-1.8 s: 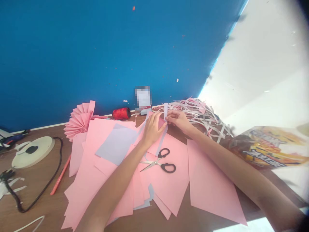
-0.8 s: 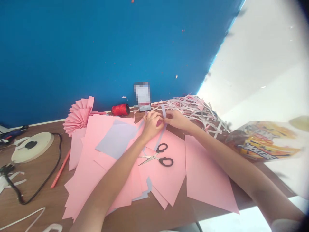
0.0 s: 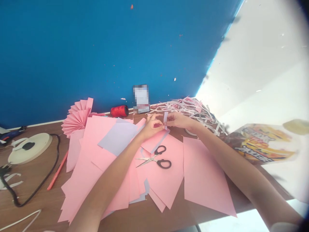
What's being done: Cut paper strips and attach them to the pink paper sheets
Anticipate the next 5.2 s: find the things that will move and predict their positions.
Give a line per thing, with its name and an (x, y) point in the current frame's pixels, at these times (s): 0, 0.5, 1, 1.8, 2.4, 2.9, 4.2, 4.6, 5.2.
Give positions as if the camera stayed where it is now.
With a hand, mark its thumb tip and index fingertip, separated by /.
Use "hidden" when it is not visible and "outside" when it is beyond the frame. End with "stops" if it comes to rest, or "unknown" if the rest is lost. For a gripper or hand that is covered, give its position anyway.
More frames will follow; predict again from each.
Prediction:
small pink paper sheet with lavender edge: (154, 137) (153, 138) (154, 139) (154, 138) (154, 138) (154, 136) (153, 126) (154, 123) (161, 115)
short lavender paper strip: (166, 119) (167, 119) (169, 121) (169, 117) (168, 110) (161, 114) hidden hidden hidden
left hand: (165, 127)/(163, 129) (165, 129)/(163, 130) (165, 128)/(163, 129) (164, 127)/(163, 129) (163, 122)/(163, 123) (161, 123)/(162, 121) (120, 127)/(117, 123) (136, 129)/(131, 127) unknown
right hand: (164, 125)/(164, 125) (165, 128)/(165, 129) (165, 126)/(166, 128) (164, 122)/(164, 122) (164, 118)/(165, 119) (163, 120)/(164, 123) (168, 113)/(167, 116) (171, 111)/(169, 112) (181, 108)/(178, 108)

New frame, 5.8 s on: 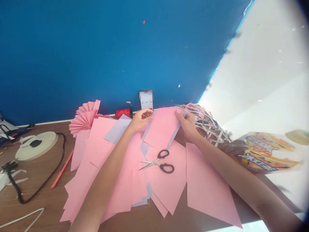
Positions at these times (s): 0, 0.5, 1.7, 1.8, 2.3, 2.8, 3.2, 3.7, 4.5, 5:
small pink paper sheet with lavender edge: (162, 128) (153, 127) (149, 127) stops
black-handled scissors: (157, 162) (157, 162) (157, 162) (157, 162) (157, 162) (157, 162) (157, 162) (157, 162) (158, 163) (155, 169)
left hand: (154, 116)/(153, 113) (143, 108)/(145, 106) (153, 150)/(150, 143) (153, 150)/(152, 142) (153, 146)/(154, 145) (152, 151)/(155, 149) (151, 148)/(153, 147) (150, 145)/(152, 143) (152, 145)/(150, 143) (152, 145)/(149, 142)
right hand: (178, 113)/(175, 115) (165, 136)/(163, 135) (160, 145)/(161, 146) (160, 145)/(162, 146) (160, 143)/(162, 144) (163, 147)/(166, 147) (164, 146)/(163, 145) (163, 147)/(162, 148) (158, 163)/(160, 162) (161, 170)/(160, 169)

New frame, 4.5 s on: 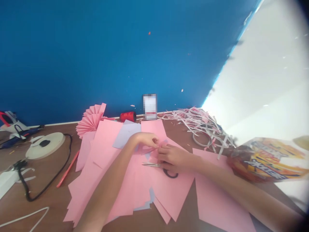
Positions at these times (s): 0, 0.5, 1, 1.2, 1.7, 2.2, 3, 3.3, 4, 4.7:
black-handled scissors: (161, 166) (158, 172) (175, 132) (178, 135) (180, 137) stops
left hand: (155, 148)/(153, 145) (155, 148)/(152, 144) (155, 149)/(153, 147) (155, 148)/(152, 145) (157, 150)/(156, 148) (150, 153)/(152, 152) (147, 150)/(148, 149) (146, 150)/(146, 149) stops
right hand: (162, 166)/(163, 165) (164, 173)/(163, 173) (175, 133)/(176, 135) (180, 134)/(181, 135) (166, 146)/(164, 148) (168, 148)/(168, 151) (162, 142)/(166, 146) (163, 142)/(167, 146) (167, 141)/(169, 146) (168, 140)/(170, 144)

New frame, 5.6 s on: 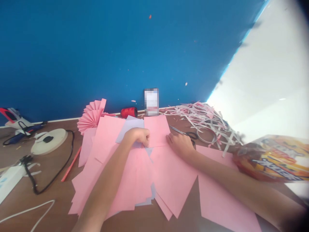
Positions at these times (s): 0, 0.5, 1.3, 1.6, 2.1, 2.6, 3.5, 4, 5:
left hand: (147, 148)/(146, 145) (146, 147)/(147, 142) (146, 148)/(146, 141) (145, 147)/(146, 141) (145, 149)/(145, 141) (146, 150)/(147, 141) (147, 148)/(145, 140) (149, 146)/(146, 140) (155, 137)/(146, 142)
right hand: (170, 136)/(172, 139) (163, 151)/(156, 150) (160, 153)/(152, 149) (166, 147)/(165, 151) (172, 144)/(170, 145) (169, 146)/(167, 146) (170, 142)/(169, 143) (164, 144)/(164, 145) (168, 137)/(168, 138)

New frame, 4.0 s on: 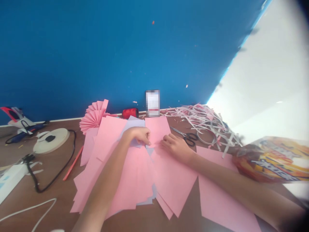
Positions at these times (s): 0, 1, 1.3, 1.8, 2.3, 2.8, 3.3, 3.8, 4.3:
small pink paper sheet with lavender edge: (158, 131) (160, 128) (160, 128) (156, 128) (160, 125) (155, 127) (153, 122) (151, 121) (148, 115)
short lavender paper strip: hidden hidden hidden hidden hidden hidden (172, 132) (171, 130) (168, 121)
left hand: (150, 146)/(147, 140) (156, 138)/(147, 143) (155, 141)/(146, 143) (150, 144)/(142, 142) (162, 150)/(160, 145) (146, 132)/(144, 133) (139, 117)/(146, 117) (137, 115)/(142, 116) (135, 112)/(140, 113)
right hand: (165, 145)/(165, 146) (169, 138)/(169, 139) (169, 138)/(168, 140) (171, 139)/(169, 140) (164, 148)/(158, 142) (175, 133)/(172, 126) (181, 129)/(185, 115) (174, 134)/(169, 133) (175, 131)/(170, 129)

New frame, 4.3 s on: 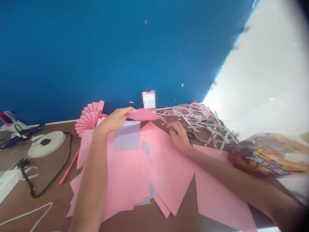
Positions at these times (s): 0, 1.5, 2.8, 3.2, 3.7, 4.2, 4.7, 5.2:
small pink paper sheet with lavender edge: (144, 115) (150, 117) (159, 123) (160, 129) stops
short lavender paper strip: (164, 121) (184, 118) hidden (189, 125) stops
left hand: (131, 113)/(136, 113) (141, 117)/(145, 114) (149, 128)/(150, 129) (154, 147)/(156, 145) (148, 146)/(153, 145) (147, 145)/(150, 143) (147, 145)/(149, 143) (155, 144)/(151, 143)
right hand: (172, 131)/(167, 129) (180, 121)/(178, 118) (173, 130)/(169, 130) (175, 143)/(171, 144) (177, 142)/(174, 143) (175, 141)/(174, 143) (175, 141)/(176, 142) (178, 141)/(176, 143)

